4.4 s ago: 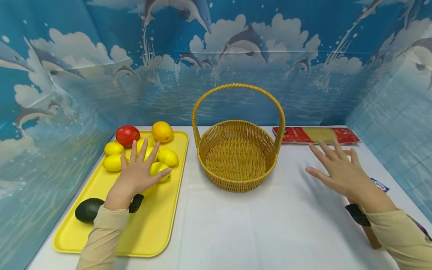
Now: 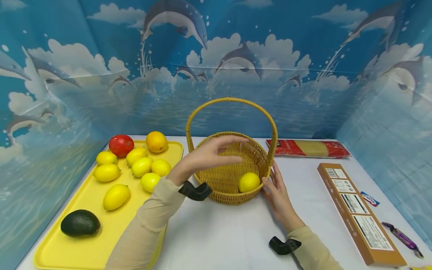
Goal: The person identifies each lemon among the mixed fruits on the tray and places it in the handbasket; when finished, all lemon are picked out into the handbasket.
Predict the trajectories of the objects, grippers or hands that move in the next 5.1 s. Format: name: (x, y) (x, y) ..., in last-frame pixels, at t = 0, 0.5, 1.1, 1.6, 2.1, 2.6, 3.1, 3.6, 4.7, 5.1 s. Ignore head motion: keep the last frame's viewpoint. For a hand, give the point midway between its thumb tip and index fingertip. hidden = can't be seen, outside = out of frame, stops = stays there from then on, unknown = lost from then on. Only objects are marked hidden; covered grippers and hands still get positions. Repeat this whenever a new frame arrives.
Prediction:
yellow lemon: (151, 182) (151, 182) (154, 183) (154, 183) (223, 146) (251, 159) (252, 163) stops
yellow lemon: (117, 197) (117, 197) (117, 197) (117, 197) (117, 197) (117, 197) (117, 197) (117, 197) (142, 172) (212, 152)
left hand: (249, 151) (159, 168) (162, 176) (163, 176) (232, 142) (262, 156) (253, 145) (143, 165) (152, 165) (222, 148)

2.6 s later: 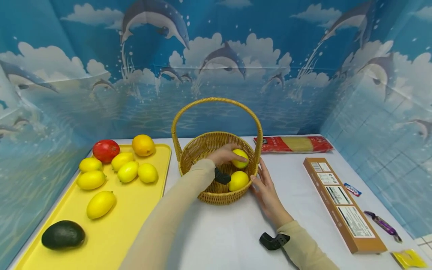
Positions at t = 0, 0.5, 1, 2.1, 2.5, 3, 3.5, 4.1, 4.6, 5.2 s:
yellow lemon: (101, 205) (101, 205) (101, 205) (125, 178) (197, 153) (217, 181) (217, 186) stops
left hand: (250, 155) (240, 144) (128, 170) (137, 170) (209, 148) (230, 180) (223, 169) (129, 149) (129, 162) (131, 163)

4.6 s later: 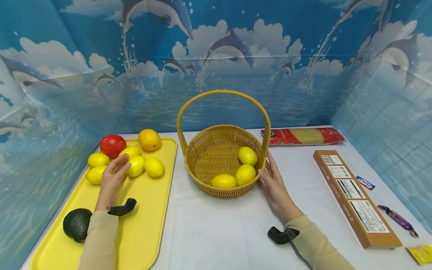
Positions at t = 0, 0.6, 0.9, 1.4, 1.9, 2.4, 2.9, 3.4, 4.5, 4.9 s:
yellow lemon: (136, 166) (131, 162) (137, 141) (221, 155) (228, 165) stops
yellow lemon: (154, 167) (154, 167) (154, 167) (154, 167) (154, 167) (154, 167) (154, 167) (154, 167) (151, 157) (190, 142)
left hand: (135, 158) (137, 158) (144, 141) (227, 153) (235, 163) (228, 151) (134, 134) (132, 151) (156, 151) (193, 137)

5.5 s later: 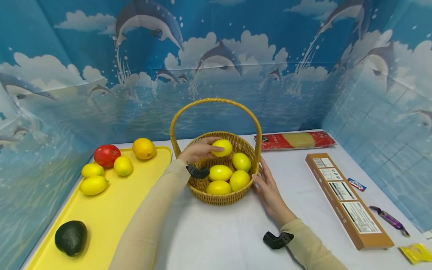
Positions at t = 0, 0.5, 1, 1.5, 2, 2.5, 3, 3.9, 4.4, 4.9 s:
yellow lemon: (221, 148) (223, 159) (217, 158) stops
yellow lemon: (94, 185) (94, 185) (94, 185) (94, 185) (94, 185) (91, 181) (90, 169) (196, 169) (201, 175) (201, 179)
left hand: (229, 143) (231, 155) (214, 146) (106, 141) (86, 167) (95, 176) (94, 163) (206, 164) (213, 171) (211, 175)

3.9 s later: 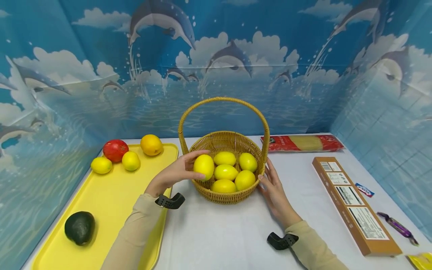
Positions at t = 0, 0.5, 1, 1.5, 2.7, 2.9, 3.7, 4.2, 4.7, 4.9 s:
yellow lemon: (204, 167) (208, 173) (208, 177) stops
yellow lemon: (101, 165) (101, 165) (101, 165) (101, 165) (99, 164) (94, 163) (179, 143) (206, 154) (212, 160) (213, 160)
left hand: (214, 163) (220, 170) (218, 174) (172, 141) (106, 159) (99, 157) (186, 138) (214, 148) (217, 156) (217, 157)

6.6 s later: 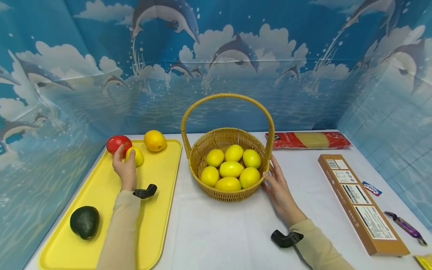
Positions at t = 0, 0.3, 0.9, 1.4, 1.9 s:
yellow lemon: (135, 156) (135, 155) (138, 129) (229, 136) (224, 141)
left hand: (134, 146) (141, 152) (146, 127) (235, 135) (230, 138)

